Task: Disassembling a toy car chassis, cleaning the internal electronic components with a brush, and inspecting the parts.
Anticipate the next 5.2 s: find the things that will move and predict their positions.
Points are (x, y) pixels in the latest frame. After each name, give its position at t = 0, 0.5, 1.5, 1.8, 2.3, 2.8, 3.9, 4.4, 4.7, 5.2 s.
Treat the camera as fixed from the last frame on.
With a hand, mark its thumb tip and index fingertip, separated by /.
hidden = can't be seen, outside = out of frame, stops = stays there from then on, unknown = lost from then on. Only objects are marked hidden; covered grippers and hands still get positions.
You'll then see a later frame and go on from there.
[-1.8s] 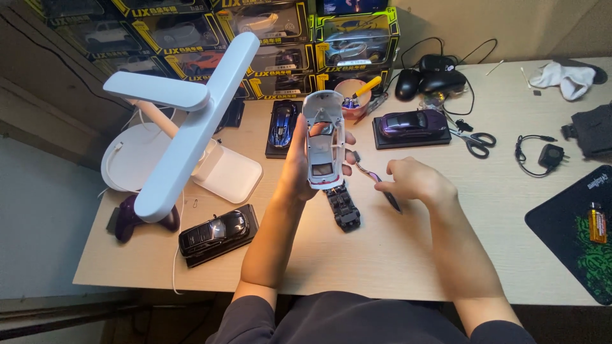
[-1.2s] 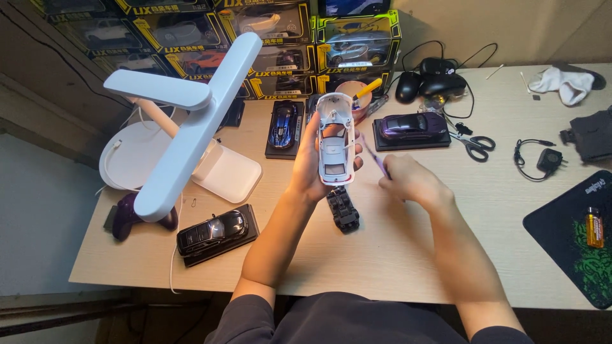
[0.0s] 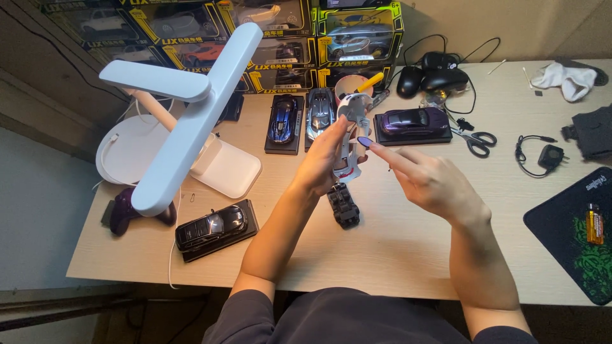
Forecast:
white toy car body shell: (351, 137) (358, 139) (360, 141) (359, 141) (358, 140) (362, 142) (364, 145) stops
left hand: (347, 113)/(358, 115) (363, 133)/(368, 122) (365, 130)/(372, 123) (365, 130)/(370, 125) (363, 128)/(368, 122) (367, 131)/(372, 125) (371, 134)/(376, 130) stops
right hand: (397, 163)/(370, 145) (400, 165)/(366, 145) (397, 177)/(365, 158) (397, 175)/(365, 158) (402, 164)/(373, 141) (398, 175)/(368, 155) (403, 172)/(375, 154) (400, 177)/(371, 158) (401, 182)/(371, 165) (407, 172)/(378, 149)

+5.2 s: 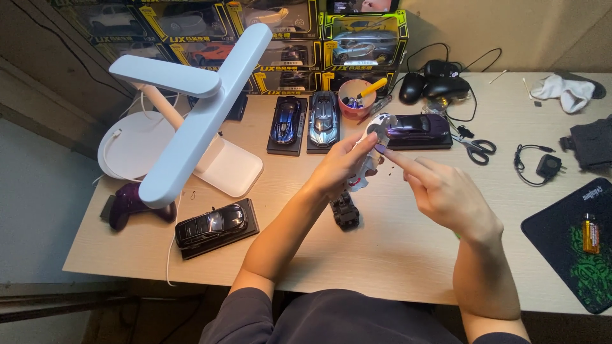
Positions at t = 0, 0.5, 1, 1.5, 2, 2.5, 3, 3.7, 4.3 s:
right hand: (411, 176)/(383, 153) (407, 187)/(377, 167) (411, 178)/(383, 155) (406, 185)/(379, 165) (408, 178)/(381, 159) (408, 179)/(381, 158) (408, 174)/(382, 151) (406, 185)/(376, 168) (403, 180)/(378, 161)

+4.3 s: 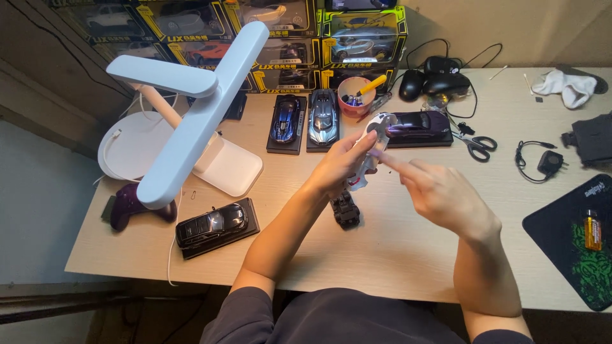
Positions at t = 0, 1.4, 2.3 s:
left hand: (377, 133)/(385, 139) (380, 136)/(386, 137) (356, 117)/(386, 139)
right hand: (404, 178)/(379, 160) (406, 188)/(376, 173) (409, 190)/(378, 165)

